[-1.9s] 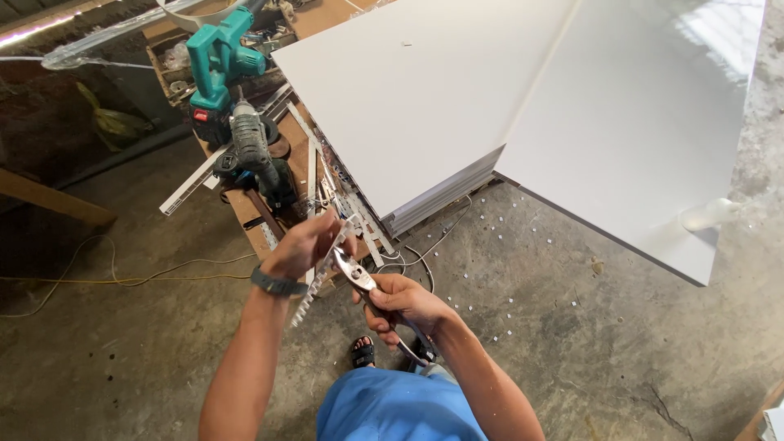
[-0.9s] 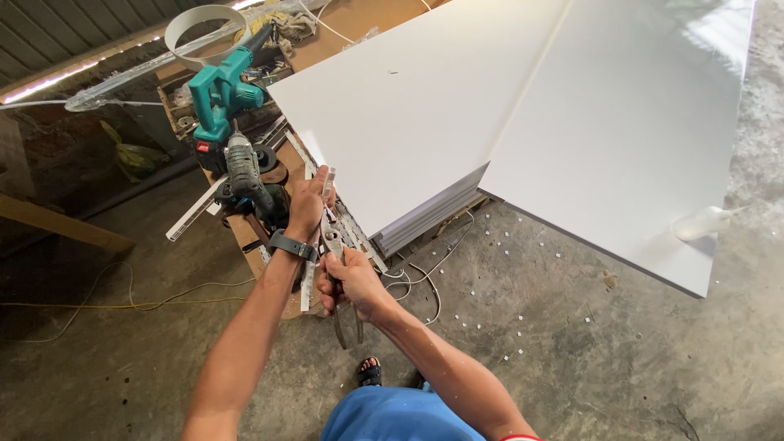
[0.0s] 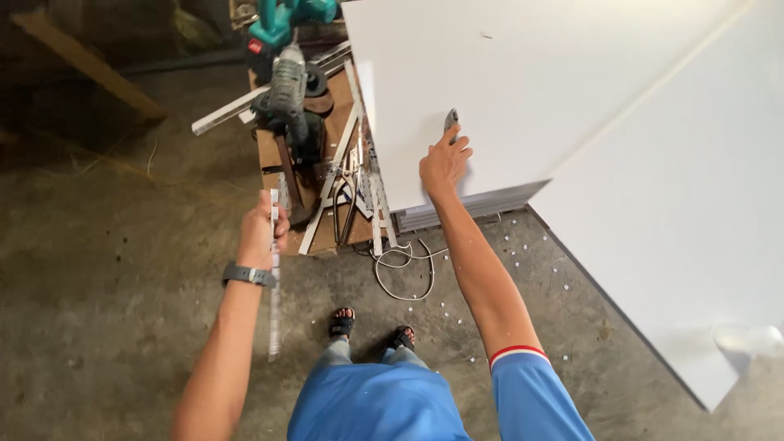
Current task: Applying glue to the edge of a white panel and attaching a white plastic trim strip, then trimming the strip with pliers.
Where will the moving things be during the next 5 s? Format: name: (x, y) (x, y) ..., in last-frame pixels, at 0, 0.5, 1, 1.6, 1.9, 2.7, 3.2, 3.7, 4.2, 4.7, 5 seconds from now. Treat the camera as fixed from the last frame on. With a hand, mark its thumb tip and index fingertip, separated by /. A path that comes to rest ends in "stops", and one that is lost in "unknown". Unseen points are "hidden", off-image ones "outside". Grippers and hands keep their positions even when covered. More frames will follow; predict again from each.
metal slip-joint pliers: (450, 132) (435, 156) stops
notched white plastic trim strip: (274, 272) (285, 287) (228, 201) (135, 231) (170, 205) (287, 264) (291, 268) (293, 280) (302, 283) (310, 299) (312, 299)
blue and black utility knife: hidden hidden (292, 127) (322, 144) (279, 174) (314, 277) (323, 271) (329, 268) (337, 265) stops
left hand: (268, 195)/(282, 214) (268, 221)/(278, 224) (235, 176)/(242, 168) (174, 210)/(181, 193) (218, 198)/(228, 182) (303, 251)/(310, 251) (302, 252)/(303, 262) (305, 258)/(308, 267) (315, 257)/(320, 266) (329, 265)/(325, 273) (330, 264)/(326, 275)
right hand: (430, 151)/(461, 127) (316, 253)/(320, 222) (245, 228)/(247, 217) (325, 148)/(334, 148) (297, 201)/(317, 178) (326, 288)/(329, 288) (334, 288)/(345, 267) (337, 279)/(343, 260) (345, 275)/(349, 260) stops

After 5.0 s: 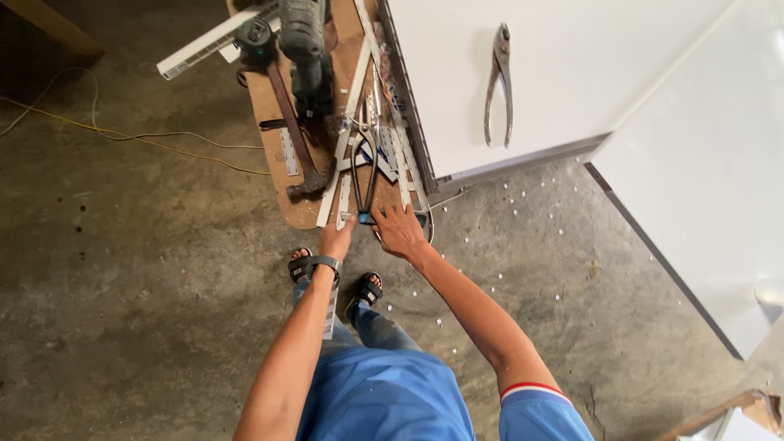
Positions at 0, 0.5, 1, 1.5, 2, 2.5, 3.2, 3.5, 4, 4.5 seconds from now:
blue and black utility knife: (375, 219) (369, 219) (363, 219) (359, 222) (359, 226) (354, 231) (354, 230) (351, 230) (351, 230) (354, 224)
right hand: (374, 228)/(376, 209) (369, 229)/(368, 197) (370, 228)/(368, 195) (370, 229)/(366, 197) (369, 231)/(365, 201) (363, 234)/(367, 201) stops

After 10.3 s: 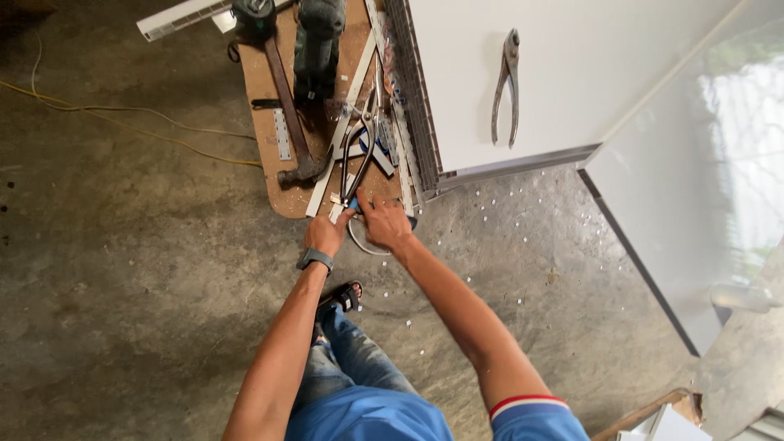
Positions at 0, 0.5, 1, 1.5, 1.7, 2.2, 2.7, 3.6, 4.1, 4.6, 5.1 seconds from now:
left hand: (354, 211)/(337, 223) (360, 215)/(335, 239) (356, 213)/(335, 233) (354, 209)/(339, 229) stops

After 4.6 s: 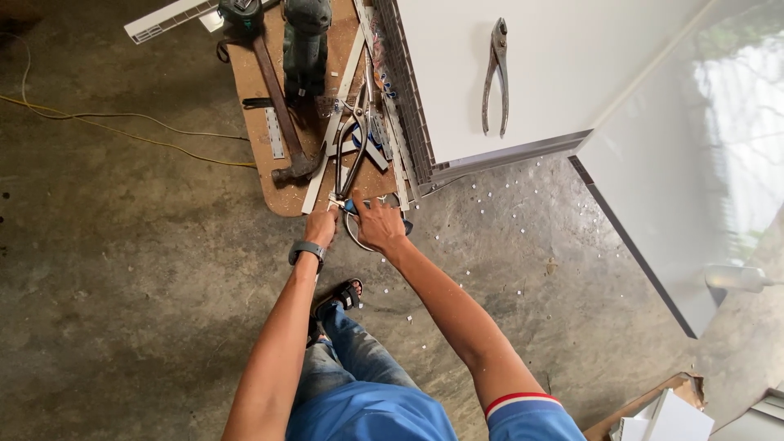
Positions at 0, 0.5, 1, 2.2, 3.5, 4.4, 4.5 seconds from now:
notched white plastic trim strip: (321, 254) (320, 256) (320, 245) (440, 171) (546, 84) stops
blue and black utility knife: (359, 209) (360, 209) (366, 211) (473, 109) hidden hidden hidden
left hand: (335, 204)/(338, 223) (336, 202)/(338, 219) (339, 207)/(338, 222) (495, 162)/(487, 158) (562, 113)/(567, 112) stops
right hand: (353, 218)/(356, 189) (354, 215)/(358, 186) (362, 215)/(363, 189) (523, 198)/(524, 176) (574, 154)/(575, 156) stops

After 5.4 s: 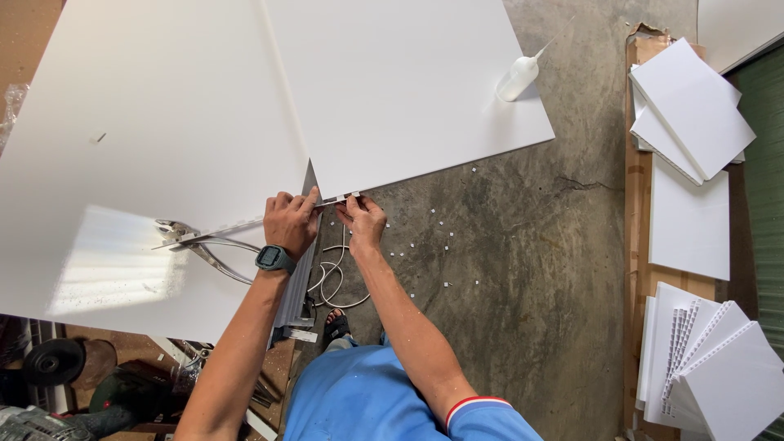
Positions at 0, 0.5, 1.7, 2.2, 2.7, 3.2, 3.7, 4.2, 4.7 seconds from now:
notched white plastic trim strip: (260, 222) (260, 222) (260, 228) (260, 226) (270, 232) (275, 235) (277, 238) (274, 241) (274, 244)
left hand: (314, 207)/(314, 188) (322, 208)/(317, 200) (320, 209)/(316, 208) (323, 209)/(316, 207) (323, 218)/(322, 213) (331, 218)/(322, 217) (339, 218)/(327, 220) stops
right hand: (351, 198)/(347, 196) (351, 199)/(348, 198) (352, 198)/(349, 195) (374, 206)/(378, 191) (362, 215)/(361, 178) (358, 213)/(363, 180) stops

